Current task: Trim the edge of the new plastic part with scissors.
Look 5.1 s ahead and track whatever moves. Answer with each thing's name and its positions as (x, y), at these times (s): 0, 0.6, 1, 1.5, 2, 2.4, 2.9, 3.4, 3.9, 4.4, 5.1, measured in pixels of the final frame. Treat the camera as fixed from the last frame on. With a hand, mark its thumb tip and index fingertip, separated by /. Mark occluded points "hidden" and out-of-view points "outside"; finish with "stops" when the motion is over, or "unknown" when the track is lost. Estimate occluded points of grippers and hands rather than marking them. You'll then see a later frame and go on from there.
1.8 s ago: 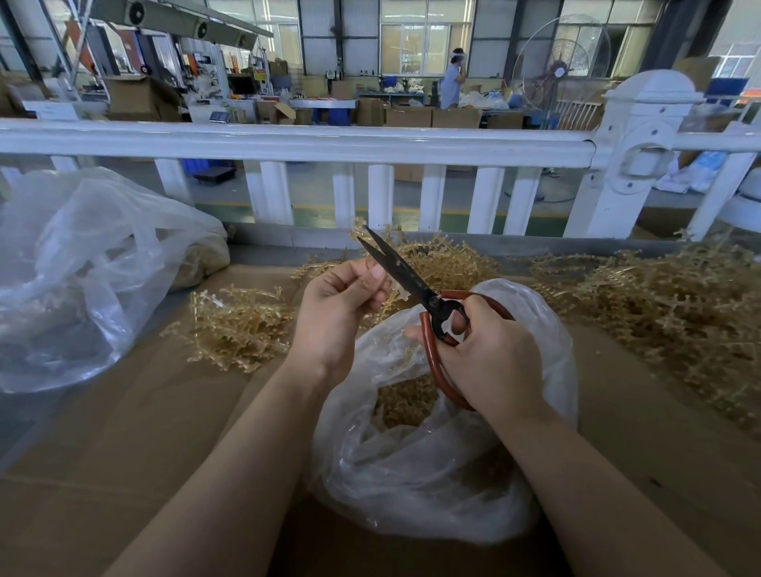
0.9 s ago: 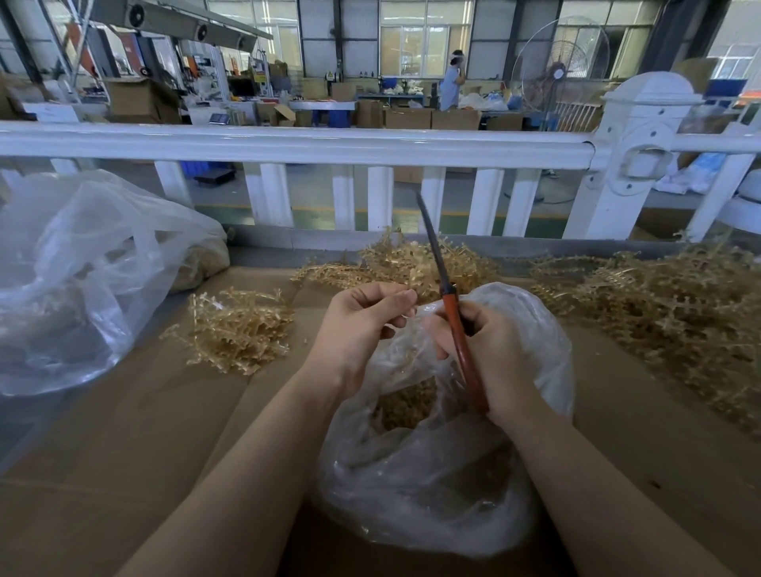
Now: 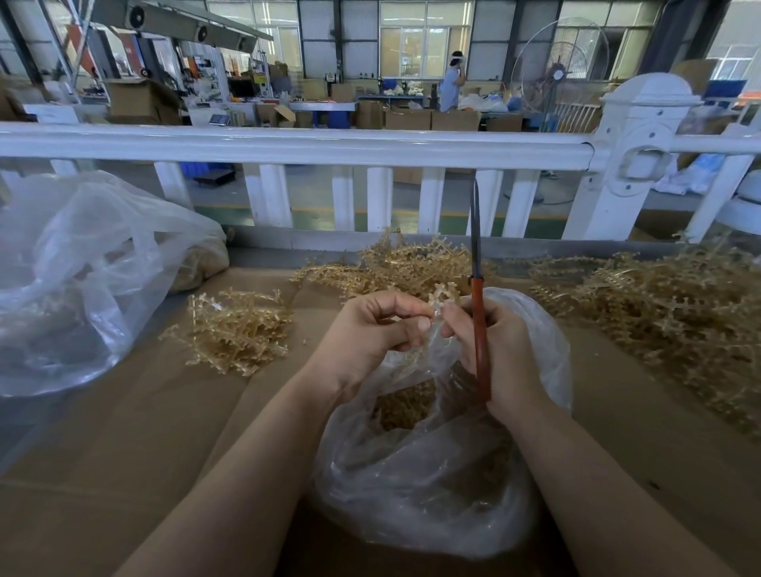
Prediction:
red-handled scissors: (478, 287) (442, 308) (433, 314) stops
gold plastic sprig: (436, 305) (393, 289) (384, 272) (387, 272) (388, 276) (389, 275) (384, 277) (387, 281) (388, 280) (387, 283) (381, 286)
left hand: (428, 328)/(432, 317) (393, 290)/(394, 291) (387, 288)/(389, 281) (390, 294)/(396, 280) (395, 294)/(397, 285) (395, 293)/(396, 284) (380, 279)/(386, 284) (386, 288)/(391, 294) (389, 286)/(396, 289) (389, 287)/(396, 289) (372, 278)/(382, 280)
right hand: (445, 300)/(443, 315) (414, 329)/(438, 324) (403, 343)/(443, 328) (397, 342)/(442, 329) (402, 341)/(453, 339) (404, 341)/(454, 337) (403, 341)/(447, 334) stops

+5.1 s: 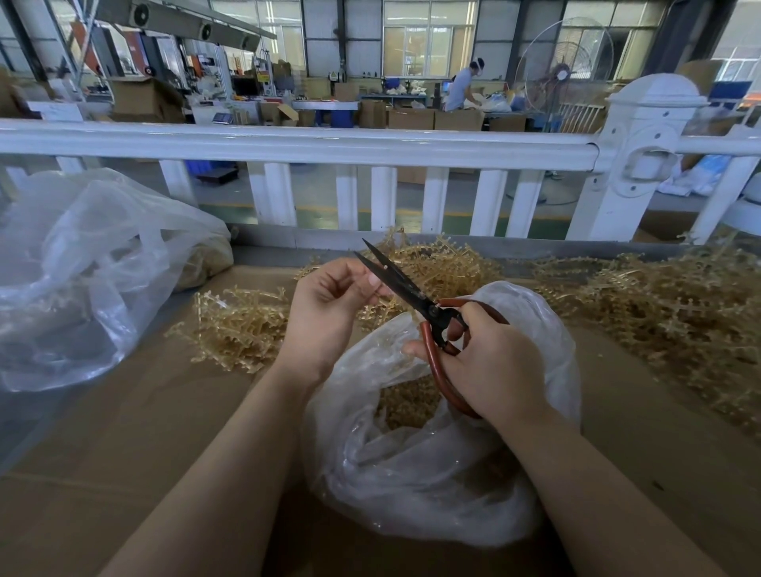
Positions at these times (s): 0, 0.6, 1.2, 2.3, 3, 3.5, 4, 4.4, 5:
red-handled scissors: (434, 315) (435, 314) (446, 307) (481, 286) (477, 289) (478, 288) (449, 306) (436, 318) (436, 319)
gold plastic sprig: (385, 285) (384, 291) (383, 320) (412, 313) (408, 307) (400, 303) (366, 285) stops
left hand: (377, 278)/(387, 279) (382, 284)/(393, 284) (363, 281)/(365, 283) (427, 321)/(419, 313) (430, 320)/(402, 306) (436, 331)/(432, 324) (397, 297)/(394, 290) (393, 306)/(394, 301) (389, 300)/(393, 293)
right hand: (408, 342)/(450, 336) (407, 339)/(459, 339) (417, 319)/(426, 329) (434, 315)/(451, 313) (431, 322)/(445, 318) (435, 315)/(443, 312) (417, 328)/(444, 326) (410, 346)/(435, 323) (410, 345)/(431, 322)

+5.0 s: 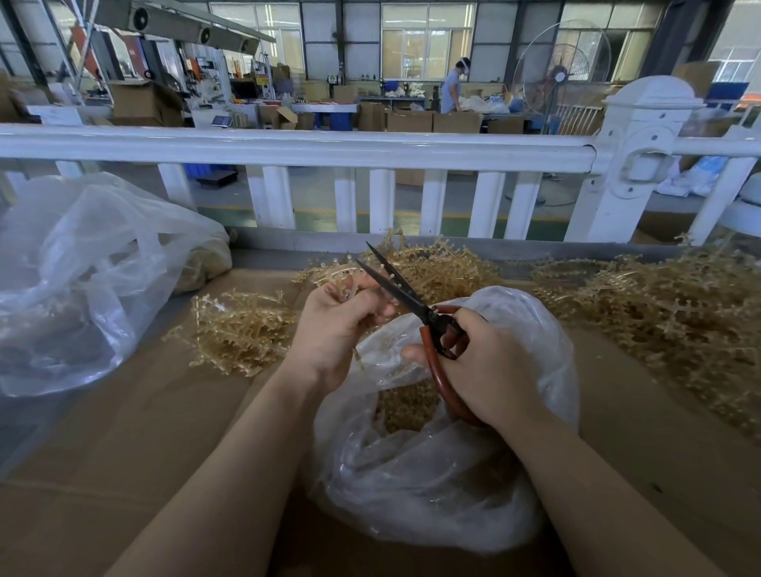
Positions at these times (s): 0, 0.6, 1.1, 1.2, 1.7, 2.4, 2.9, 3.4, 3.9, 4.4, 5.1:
gold plastic sprig: (361, 287) (357, 288) (357, 288) (357, 288) (357, 291) (365, 297) (369, 300) (371, 302) (375, 313) stops
left hand: (387, 302)/(390, 296) (386, 308)/(392, 305) (386, 309)/(393, 306) (387, 308)/(392, 305) (392, 315)/(396, 312) (376, 281)/(386, 283) (372, 287)/(383, 289) (375, 290)/(382, 295) (383, 303)/(388, 302) (385, 303)/(393, 301) (378, 302)/(388, 301)

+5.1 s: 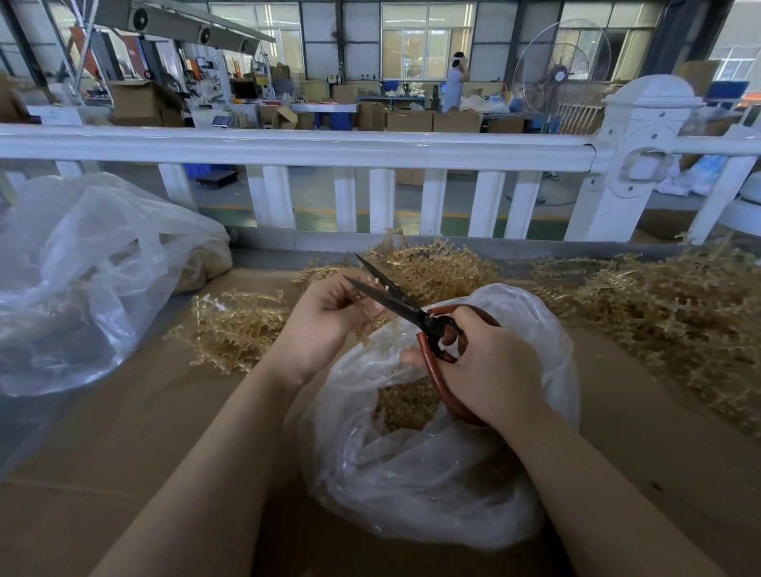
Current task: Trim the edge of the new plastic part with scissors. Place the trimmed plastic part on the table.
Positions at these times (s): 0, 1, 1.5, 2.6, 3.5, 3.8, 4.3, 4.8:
red-handled scissors: (430, 325) (433, 322) (435, 322) (433, 318) (448, 310) (444, 310) (452, 304) (483, 291)
gold plastic sprig: (377, 316) (381, 315) (388, 326) (388, 322) (395, 323) (415, 332) (420, 328) (415, 315)
left hand: (379, 302)/(389, 301) (376, 295)/(386, 290) (383, 301)/(396, 294) (378, 280)/(397, 289) (379, 286)/(392, 301) (417, 310)/(419, 314) (424, 308)/(417, 308) (388, 311)/(406, 279)
right hand: (410, 346)/(433, 330) (406, 342)/(428, 319) (410, 342)/(438, 329) (406, 346)/(433, 332) (428, 320)/(420, 338) (411, 327)/(421, 336) (422, 324)/(427, 330) (443, 306)/(455, 319)

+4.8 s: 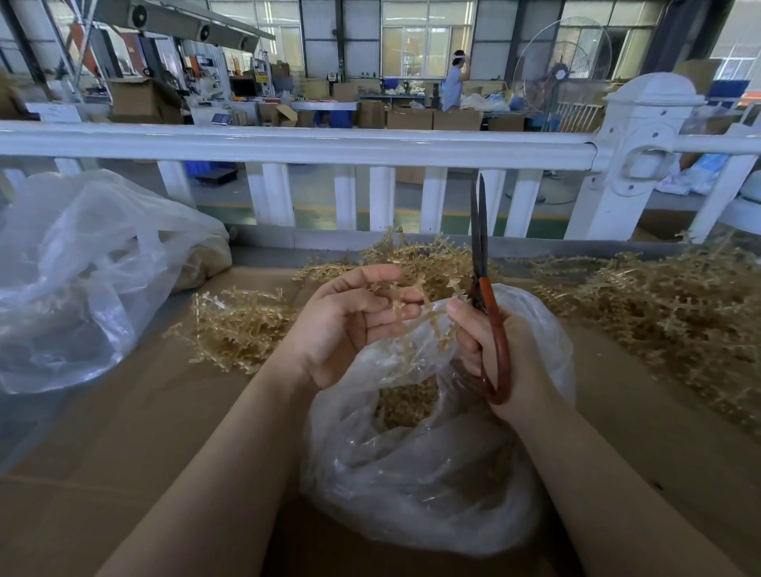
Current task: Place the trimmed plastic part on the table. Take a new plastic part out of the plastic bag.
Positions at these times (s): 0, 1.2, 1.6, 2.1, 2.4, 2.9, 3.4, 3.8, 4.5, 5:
red-handled scissors: (483, 288) (483, 287) (460, 298) (451, 304) (457, 300) (491, 285) (487, 285) (481, 287) (482, 289) (469, 295)
gold plastic sprig: (415, 312) (276, 308) hidden hidden hidden hidden hidden hidden hidden hidden
gold plastic sprig: hidden hidden hidden (382, 302) (404, 274) (423, 272) (425, 289) (417, 310) (395, 280) (418, 317)
left hand: (388, 308)/(406, 277) (250, 314)/(261, 291) (383, 339)/(397, 299) (359, 319)/(368, 316) (376, 283)/(364, 270) (382, 278)/(375, 257) (409, 300)/(406, 297) (431, 340)/(429, 329) (420, 316)/(416, 307) (407, 298)/(412, 301)
right hand: (443, 303)/(455, 317) (448, 302)/(448, 311) (435, 311)/(437, 328) (425, 317)/(432, 334) (429, 312)/(435, 333) (459, 294)/(453, 303) (448, 303)/(448, 313) (439, 308)/(441, 308) (447, 305)/(437, 314) (436, 308)/(437, 328)

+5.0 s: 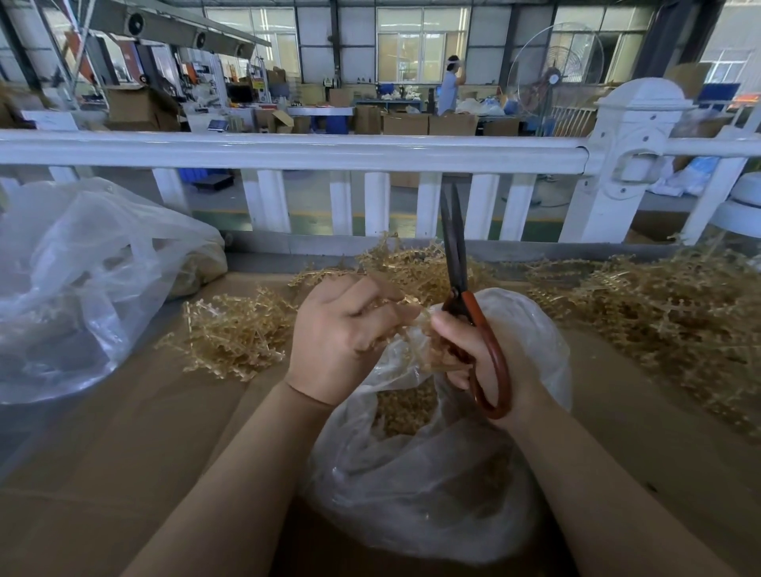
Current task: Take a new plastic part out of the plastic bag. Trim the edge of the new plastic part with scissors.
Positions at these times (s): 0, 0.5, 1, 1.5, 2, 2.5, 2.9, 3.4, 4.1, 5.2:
red-handled scissors: (464, 300) (482, 293) (473, 294) (471, 292) (469, 294) (461, 290) (459, 291) (459, 290) (438, 309) (429, 316)
gold plastic sprig: (413, 322) (418, 303) (402, 305) (398, 297) (387, 294) (385, 294) (388, 297) (384, 295) (340, 274) (334, 262)
left hand: (402, 304)/(406, 306) (401, 311)/(385, 275) (435, 331)/(433, 337) (428, 324)/(428, 331) (427, 322)/(427, 320) (417, 308)/(420, 316) (425, 320)/(422, 324) (419, 314)/(417, 323) (386, 285)/(384, 281) (382, 285)/(386, 280)
right hand: (430, 313)/(432, 333) (438, 309)/(438, 315) (432, 312)/(432, 319) (429, 318)/(436, 312) (430, 314)/(428, 314) (418, 330)/(425, 313) (415, 334)/(423, 308) (419, 330)/(430, 308) (401, 333)/(430, 329) (401, 343)/(435, 334)

